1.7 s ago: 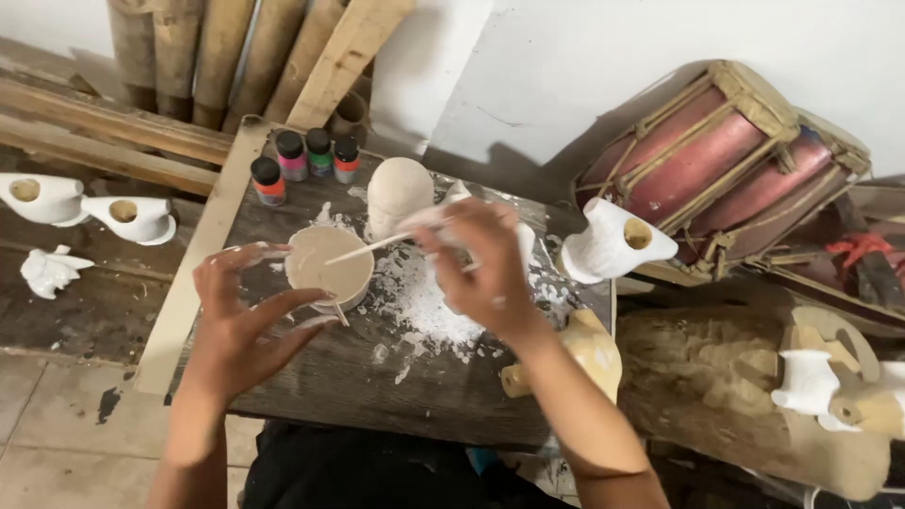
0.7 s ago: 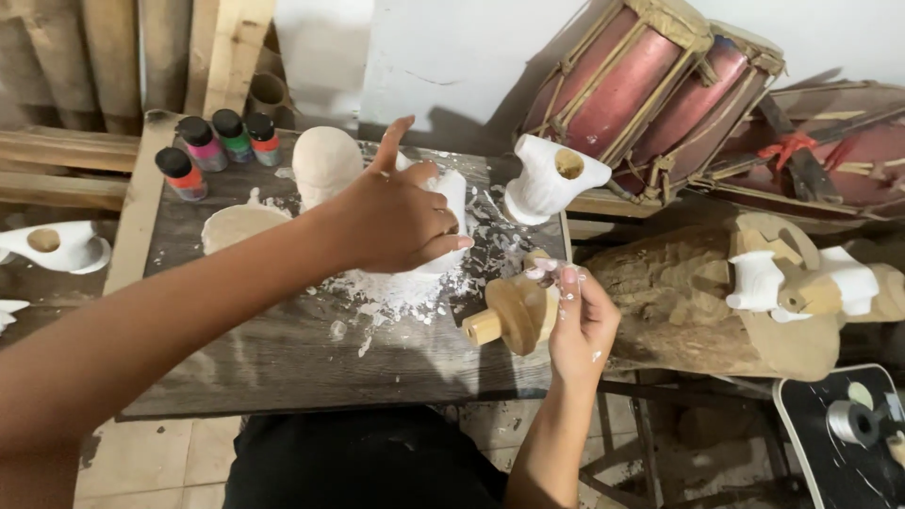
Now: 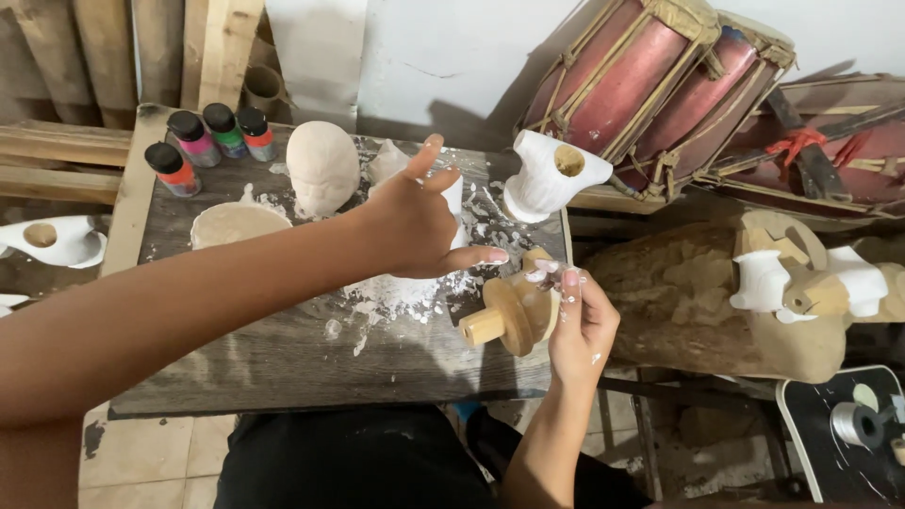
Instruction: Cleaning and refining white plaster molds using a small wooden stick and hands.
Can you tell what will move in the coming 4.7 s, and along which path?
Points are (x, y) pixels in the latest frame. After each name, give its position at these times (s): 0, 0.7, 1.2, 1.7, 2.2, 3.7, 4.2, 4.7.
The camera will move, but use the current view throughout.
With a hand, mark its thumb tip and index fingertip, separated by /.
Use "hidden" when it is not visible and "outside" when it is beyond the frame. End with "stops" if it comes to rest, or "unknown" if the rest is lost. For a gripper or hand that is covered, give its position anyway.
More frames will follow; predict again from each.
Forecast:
white-coated puppet torso with neck hole: (436, 219) (419, 227) (399, 218) (384, 210) stops
left hand: (490, 267)/(419, 241) (451, 248)/(384, 227) (426, 229)/(363, 212) (387, 213)/(393, 195) (375, 275)/(353, 281) (438, 229)/(427, 208) (423, 193)/(432, 178) (414, 194)/(419, 192)
right hand: (570, 266)/(541, 271) (563, 267)/(537, 269) (540, 262)/(512, 273) (500, 246)/(477, 245) (471, 244)/(470, 220) (478, 208)/(510, 147) (486, 203)/(545, 138) (503, 199)/(542, 111)

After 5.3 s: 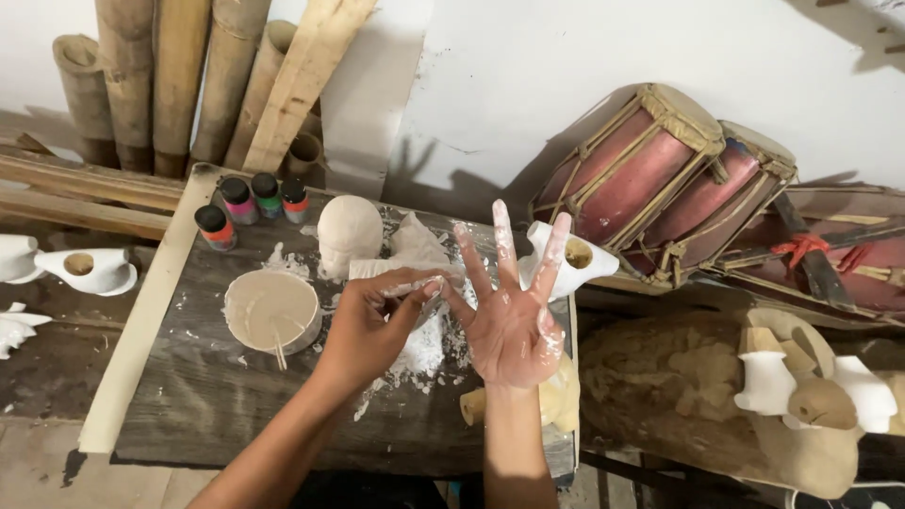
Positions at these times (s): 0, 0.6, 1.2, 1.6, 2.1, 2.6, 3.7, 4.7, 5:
thin white-coated brush stick: (280, 351) (280, 351) (280, 351) (280, 351) (280, 351) (289, 350) (296, 309) (438, 323) (444, 299)
left hand: (435, 288)/(449, 279) (430, 296)/(447, 282) (421, 296)/(436, 292) (380, 275)/(386, 263) (334, 273)/(336, 270) (257, 289)/(270, 279) (305, 312)/(297, 302) (257, 336)/(260, 327) (265, 333)/(269, 326)
right hand: (541, 310)/(566, 221) (554, 312)/(569, 227) (532, 348)/(578, 232) (462, 289)/(486, 223) (420, 302)/(425, 292) (319, 337)/(315, 334) (328, 308)/(333, 310) (484, 327)/(479, 327) (502, 309)/(495, 312)

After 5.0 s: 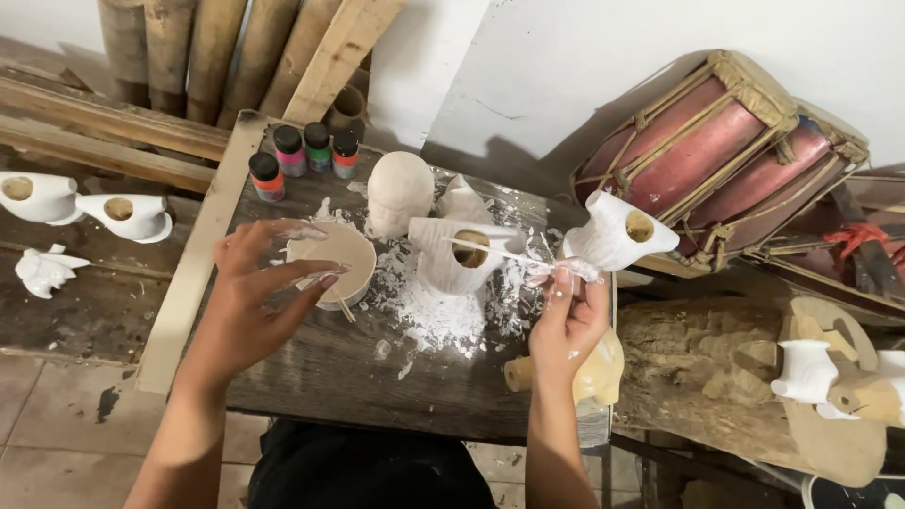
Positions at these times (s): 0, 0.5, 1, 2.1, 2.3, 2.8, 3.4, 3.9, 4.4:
thin white-coated brush stick: (512, 256) (518, 270) (515, 265) (512, 243) (514, 232) (504, 268) (498, 275) (492, 243) (491, 254)
left hand: (330, 279)/(335, 271) (339, 283)/(346, 274) (332, 287)/(336, 278) (374, 322)/(365, 260) (395, 310)/(387, 262) (389, 292)/(386, 251) (379, 301)/(379, 258) (373, 302)/(374, 262) (370, 297)/(373, 270)
right hand: (566, 271)/(558, 274) (567, 283)/(563, 281) (568, 279)/(562, 282) (564, 252)/(554, 249) (553, 244)/(544, 241) (553, 285)/(546, 277) (546, 294)/(540, 292) (542, 261)/(534, 253) (540, 273)/(533, 262)

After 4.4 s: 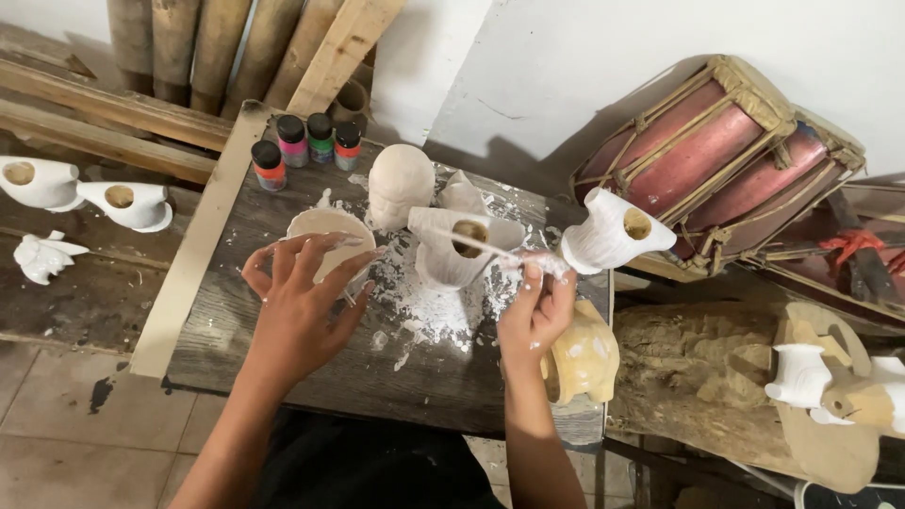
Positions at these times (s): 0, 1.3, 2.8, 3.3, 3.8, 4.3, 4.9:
thin white-coated brush stick: (489, 247) (489, 277) (489, 300) (509, 294) (506, 312) (534, 304) (546, 290)
left hand: (368, 288)/(372, 260) (362, 303)/(369, 267) (355, 305)/(363, 273) (356, 301)/(366, 273) stops
right hand: (538, 269)/(531, 258) (531, 297)/(524, 292) (532, 324)/(527, 317) (559, 317)/(553, 314) (547, 331)/(540, 328) (579, 321)/(570, 317) (596, 311)/(589, 306)

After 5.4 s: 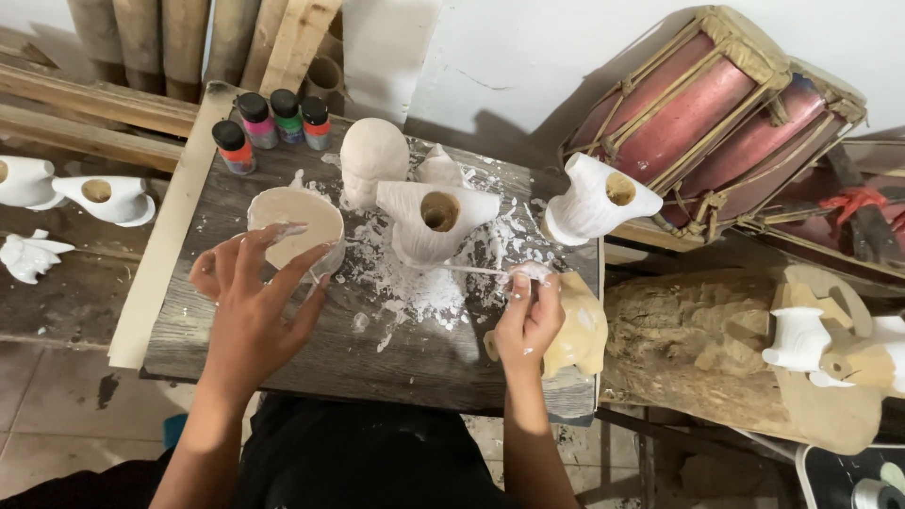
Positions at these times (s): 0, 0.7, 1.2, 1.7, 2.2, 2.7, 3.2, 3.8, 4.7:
thin white-coated brush stick: (492, 271) (510, 262) (526, 247) (499, 261) (451, 277) (467, 287) (442, 285) (460, 293) (482, 283)
right hand: (525, 276)/(516, 277) (547, 265)/(532, 263) (565, 256)/(553, 259) (541, 268)/(530, 272) (473, 290)/(466, 294) (490, 300)/(484, 297) (471, 308)/(460, 306) (482, 315)/(475, 312) (502, 300)/(497, 298)

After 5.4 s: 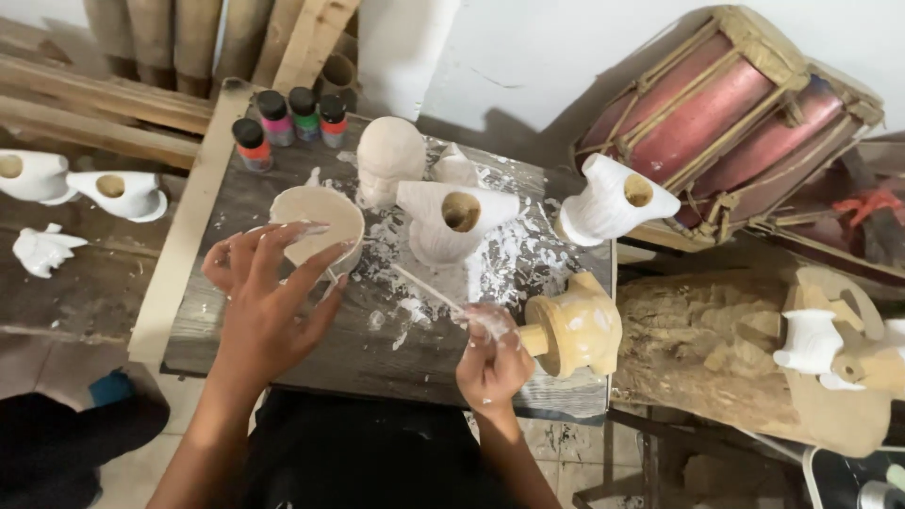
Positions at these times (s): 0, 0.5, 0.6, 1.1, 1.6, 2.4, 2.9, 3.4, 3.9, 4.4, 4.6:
thin white-coated brush stick: (441, 297) (333, 266) stops
white-coated puppet torso with neck hole: (451, 221) (451, 221) (451, 221) (453, 217) (452, 220) (537, 186) (563, 152) (550, 142) (543, 140) stops
left hand: (342, 277)/(347, 249) (319, 287)/(299, 232) (318, 278)/(299, 231) (317, 268)/(302, 226) (301, 271)/(285, 237) (286, 273)/(274, 243) (310, 257)/(308, 230) (305, 248)/(300, 220) (304, 247)/(296, 220) (295, 246)/(286, 216) (305, 247)/(299, 218)
right hand: (483, 329)/(477, 325) (438, 257)/(431, 218) (504, 225)/(494, 210) (491, 215)/(480, 225) (479, 213)/(481, 223) (581, 185)/(549, 180) (597, 138)/(574, 149) (578, 125)/(552, 138) (571, 130)/(546, 136) (562, 134)/(542, 143) (563, 130)/(546, 145)

